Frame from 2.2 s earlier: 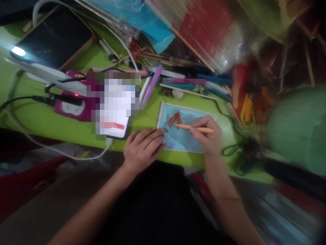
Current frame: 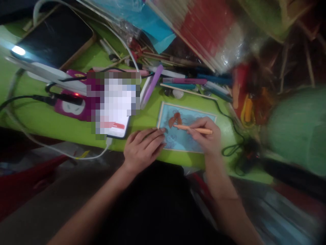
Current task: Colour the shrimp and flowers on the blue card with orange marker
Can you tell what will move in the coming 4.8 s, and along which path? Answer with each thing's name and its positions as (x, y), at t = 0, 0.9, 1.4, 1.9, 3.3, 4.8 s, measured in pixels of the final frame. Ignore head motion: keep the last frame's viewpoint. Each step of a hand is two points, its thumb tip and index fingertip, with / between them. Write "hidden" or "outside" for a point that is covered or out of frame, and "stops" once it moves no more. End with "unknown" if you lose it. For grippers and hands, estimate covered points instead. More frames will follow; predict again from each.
orange marker: (194, 129) (197, 129) (201, 128) (221, 115) (219, 128) (218, 128)
left hand: (162, 142)/(165, 137) (162, 141)/(166, 137) (162, 141)/(164, 137) (163, 142)/(166, 137) (155, 126)/(160, 114) (158, 126)/(157, 114)
right hand: (188, 129)/(192, 129) (192, 129)/(196, 129) (196, 127)/(200, 127) (214, 121)/(212, 111) (212, 135)/(212, 124) (210, 135)/(211, 125)

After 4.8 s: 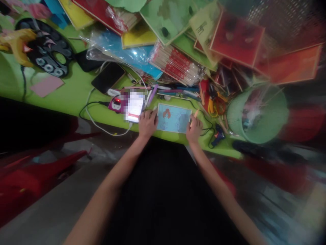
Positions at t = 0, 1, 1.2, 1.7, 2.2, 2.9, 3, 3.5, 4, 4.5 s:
orange marker: (194, 118) (194, 118) (195, 118) (195, 118) (195, 118) (196, 119) (196, 120) (189, 114) (180, 112) (179, 112)
right hand: (189, 123)/(190, 117) (190, 123)/(191, 116) (190, 123)/(191, 116) (190, 123)/(191, 116) (190, 123)/(191, 116) (190, 123)/(192, 115) (189, 123)/(194, 115) (192, 113)/(186, 111) (177, 110)/(180, 110) (175, 111)/(178, 111)

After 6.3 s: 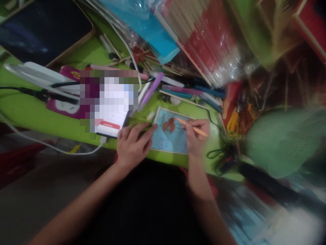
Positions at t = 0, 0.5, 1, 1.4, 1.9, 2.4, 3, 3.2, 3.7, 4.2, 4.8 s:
orange marker: (193, 127) (193, 127) (193, 128) (193, 129) (191, 126) (188, 127) (186, 126) (185, 126) (186, 127) (191, 127) (189, 126)
right hand: (187, 124)/(191, 125) (188, 124)/(191, 125) (188, 125)/(191, 127) (187, 126)/(190, 127) (185, 125)/(190, 125) (182, 126)/(187, 125) (179, 125)/(184, 125) (178, 125)/(183, 124) (179, 126)/(183, 126) (187, 125)/(191, 126) (183, 125)/(187, 125)

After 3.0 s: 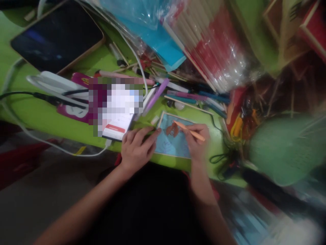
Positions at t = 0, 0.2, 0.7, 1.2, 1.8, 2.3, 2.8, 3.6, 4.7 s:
orange marker: (190, 131) (189, 131) (189, 132) (195, 132) (193, 131) (194, 131) (198, 133) (192, 132) (189, 130)
right hand: (183, 130)/(188, 129) (182, 130)/(186, 129) (183, 131)/(187, 130) (191, 129)/(195, 131) (187, 130)/(191, 130) (190, 129)/(194, 129) (194, 129)/(197, 131) (187, 130)/(191, 131) (183, 129)/(187, 128)

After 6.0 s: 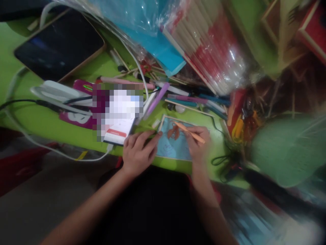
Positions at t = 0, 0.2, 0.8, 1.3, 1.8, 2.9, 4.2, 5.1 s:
orange marker: (190, 133) (192, 133) (193, 134) (187, 132) (187, 133) (198, 141) stops
right hand: (185, 132)/(188, 131) (186, 132)/(190, 131) (188, 133)/(191, 132) (182, 133)/(186, 131) (181, 133)/(184, 132) (192, 140)/(195, 139) stops

